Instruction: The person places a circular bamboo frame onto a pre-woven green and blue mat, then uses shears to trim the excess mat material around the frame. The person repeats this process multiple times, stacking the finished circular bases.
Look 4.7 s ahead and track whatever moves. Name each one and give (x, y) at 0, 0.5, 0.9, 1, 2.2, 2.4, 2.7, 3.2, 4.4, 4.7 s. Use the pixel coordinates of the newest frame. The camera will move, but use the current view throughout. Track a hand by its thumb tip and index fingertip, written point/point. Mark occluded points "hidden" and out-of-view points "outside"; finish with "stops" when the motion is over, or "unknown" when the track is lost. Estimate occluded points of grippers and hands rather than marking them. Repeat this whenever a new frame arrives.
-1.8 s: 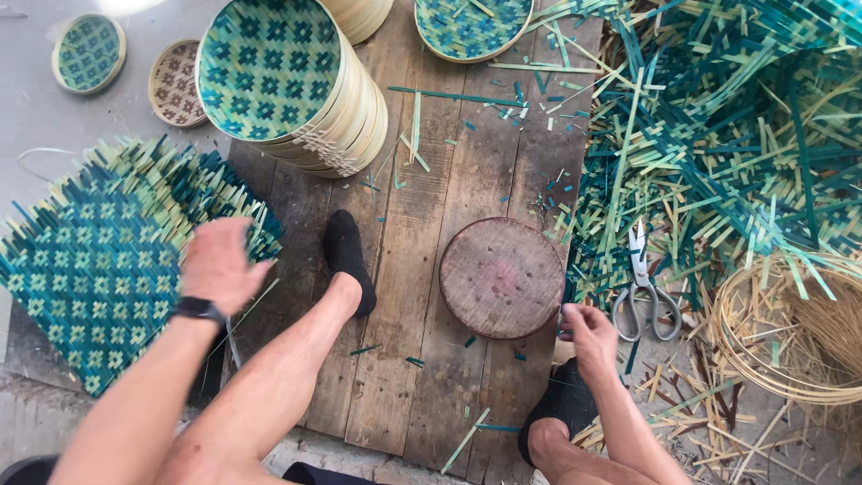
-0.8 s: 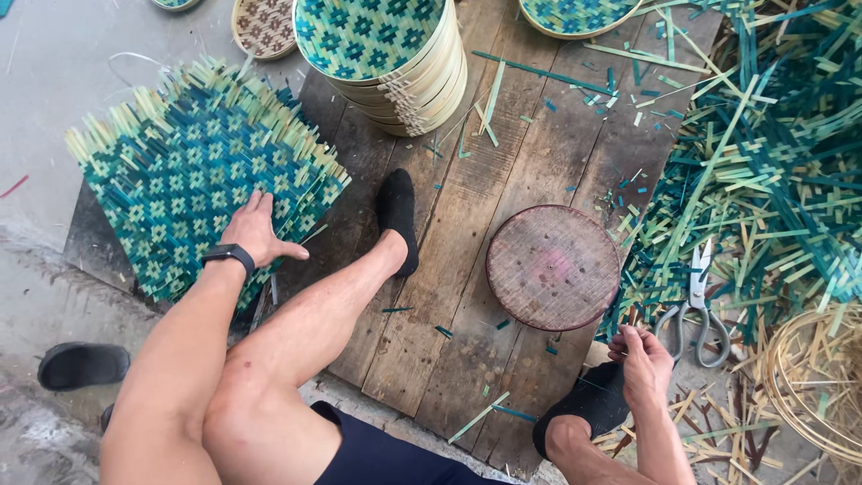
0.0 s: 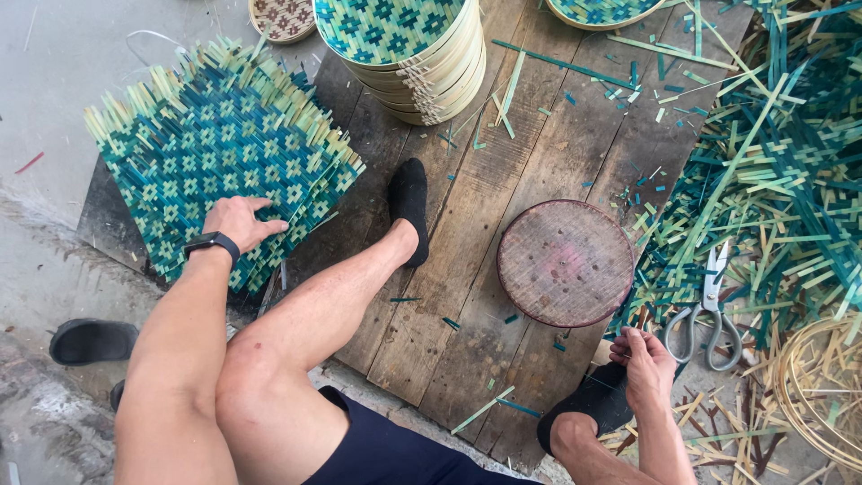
green and blue woven mat: (220, 164) (105, 84) (613, 248) (593, 271) (585, 262) stops
bamboo hoop: hidden hidden hidden hidden hidden hidden hidden hidden outside (783, 340)
bunch of bamboo hoops: (830, 393) (830, 393) (830, 393) (830, 393) outside outside outside outside (842, 470) (842, 470)
left hand: (286, 228)/(265, 202) (65, 95)/(72, 87) (547, 337)/(571, 316) (545, 355)/(566, 339) (494, 226)/(475, 211) (484, 212)/(469, 201) (487, 209)/(475, 198) (497, 206)/(488, 194) (544, 214)/(539, 198) (633, 227)/(645, 233)
right hand: (632, 331)/(624, 333) (657, 320)/(654, 316) (720, 307)/(672, 294) (646, 314)/(643, 308) (836, 433)/(832, 438) outside outside (748, 423)/(800, 431) outside outside

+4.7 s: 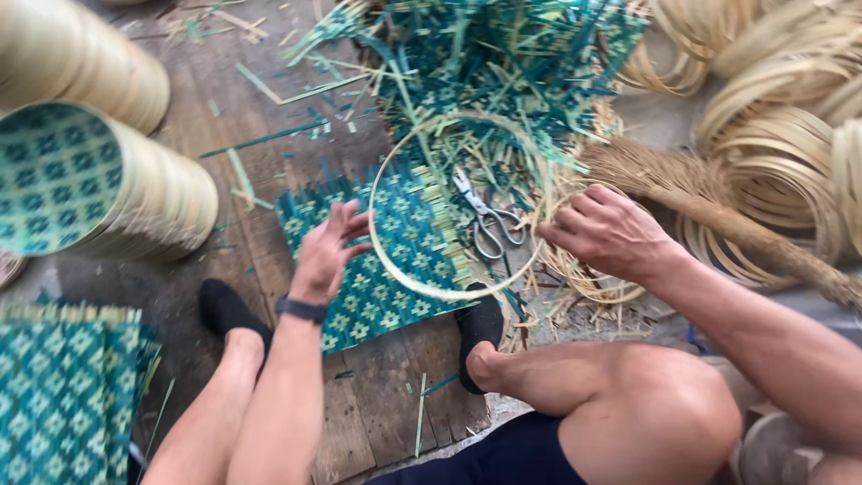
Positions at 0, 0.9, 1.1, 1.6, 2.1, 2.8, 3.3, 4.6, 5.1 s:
bamboo hoop: (459, 206) (378, 219) (364, 200) (407, 326) (426, 338) (352, 236) (373, 287) (375, 260) (376, 260)
left hand: (336, 211)/(358, 207) (272, 245)/(299, 235) (273, 250)/(297, 231) (308, 237)/(371, 270) (310, 236)/(354, 289) (234, 252)/(269, 259) (294, 229)/(289, 257) (319, 273)/(315, 274) (320, 273)/(314, 272)
right hand: (570, 237)/(547, 226) (442, 156)/(429, 142) (437, 165)/(450, 132) (357, 284)/(343, 270) (369, 288)/(358, 284) (443, 183)/(422, 206) (418, 201)/(440, 234) (424, 236)/(426, 228) (426, 238)/(430, 228)

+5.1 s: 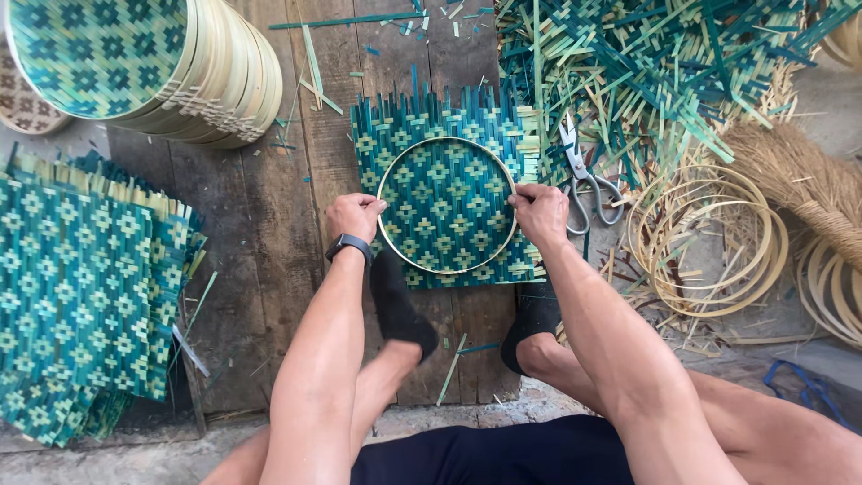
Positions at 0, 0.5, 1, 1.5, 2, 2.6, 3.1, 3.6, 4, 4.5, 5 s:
green and blue woven mat: (448, 194) (448, 194) (448, 194) (440, 195) (440, 197) (435, 204) (433, 209) (435, 210) (441, 215) (437, 226) (435, 232)
bamboo hoop: (447, 205) (446, 206) (440, 211) (446, 217) (445, 217) (439, 219) (439, 223) (441, 223) (447, 225) (443, 233) (439, 237)
left hand: (382, 202)/(375, 199) (380, 206)/(374, 201) (378, 185)/(371, 172) (421, 148)/(417, 149) (422, 151)/(425, 151) (427, 151)/(426, 159) (426, 151)/(424, 157) (427, 154)/(424, 158) (391, 192)/(382, 183) (380, 198)/(372, 205) (373, 209)/(374, 226)
right hand: (513, 196)/(520, 186) (509, 198)/(517, 188) (452, 231)/(469, 178) (411, 278)/(412, 231) (428, 208)/(429, 179) (467, 155)/(480, 143) (473, 155)/(480, 159) (469, 141)/(480, 139) (397, 166)/(416, 160) (387, 156)/(408, 165) (379, 176)/(417, 177)

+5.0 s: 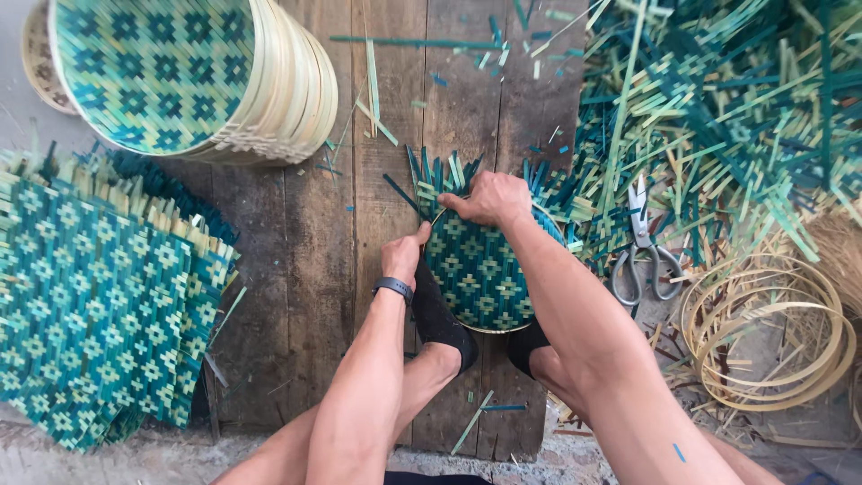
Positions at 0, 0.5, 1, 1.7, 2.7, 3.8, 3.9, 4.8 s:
round wooden mold: hidden hidden hidden (534, 261) (543, 272) (555, 259) (555, 261) (556, 269)
green and blue woven mat: (488, 259) (490, 254) (502, 269) (530, 270) (544, 276) (555, 265) (555, 265) (549, 273)
bamboo hoop: (492, 264) (490, 256) (502, 270) (534, 261) (543, 272) (555, 261) (555, 261) (556, 269)
gray-handled metal shears: (642, 244) (642, 244) (642, 244) (642, 244) (642, 244) (633, 268) (628, 255) (598, 232)
left hand: (426, 228)/(424, 243) (402, 255)/(391, 250) (427, 239)/(429, 234) (423, 248)/(428, 248) (559, 266)/(477, 254) (549, 285)/(546, 215) (547, 285)/(546, 214) (532, 286)/(569, 239)
right hand: (441, 203)/(480, 204) (687, 261)/(710, 253) (575, 288)/(583, 273) (618, 258)/(657, 229) (639, 248)/(658, 238) (630, 282)/(655, 284) (620, 268)/(655, 259) (609, 256)/(645, 232)

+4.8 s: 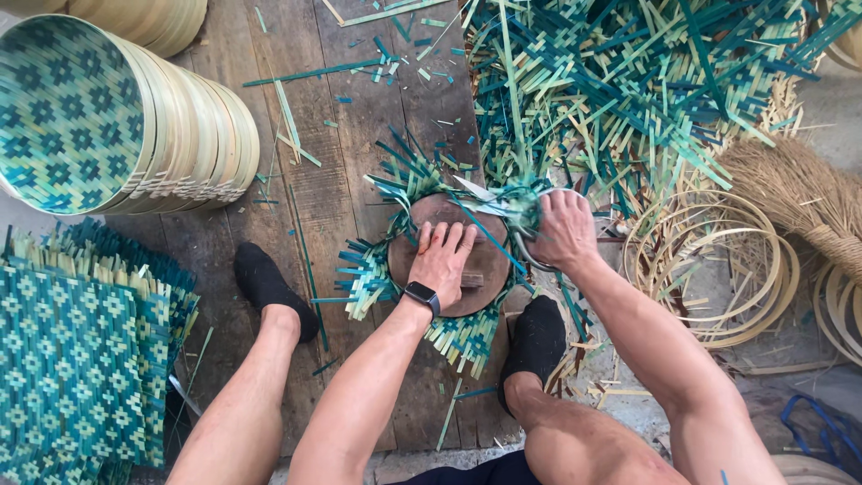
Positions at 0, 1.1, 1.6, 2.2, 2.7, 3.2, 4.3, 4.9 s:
bamboo hoop: (448, 255) (440, 258) (442, 259) (443, 261) (442, 261) (443, 262) (443, 269) (439, 270)
gray-handled metal shears: (509, 213) (530, 220) (527, 216) (507, 214) (498, 205) (503, 206) (518, 215) (525, 221)
left hand: (451, 276)/(471, 225) (477, 262)/(432, 225) (471, 282)/(451, 230) (465, 294)/(467, 240) (453, 295)/(473, 252) (481, 273)/(417, 231) (466, 298)/(457, 232) (467, 285)/(432, 232)
right hand: (525, 233)/(551, 204) (543, 226)/(556, 210) (546, 229)/(563, 210) (536, 209)/(538, 196) (534, 211)/(541, 207) (543, 231)/(544, 212) (551, 222)/(550, 199) (556, 219)/(558, 211)

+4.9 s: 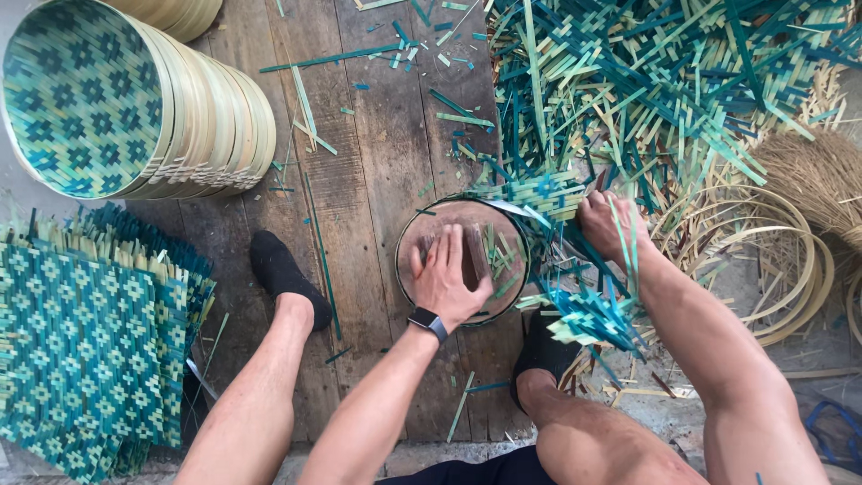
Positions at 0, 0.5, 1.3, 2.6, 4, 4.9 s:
round wooden mold: (462, 260) (459, 261) (457, 263) (465, 269) (464, 255) (506, 246)
bamboo hoop: (462, 261) (459, 263) (457, 264) (465, 269) (464, 257) (493, 238)
gray-handled metal shears: (550, 216) (543, 221) (529, 201) (607, 219) stops
left hand: (487, 278)/(455, 223) (487, 291)/(473, 234) (474, 299)/(480, 241) (470, 218)/(464, 199) (447, 311)/(441, 309) (466, 293)/(451, 257)
right hand: (582, 215)/(586, 207) (569, 229)/(572, 219) (550, 212)/(564, 208) (520, 246)/(526, 244) (519, 267)/(532, 253) (511, 252)/(498, 250)

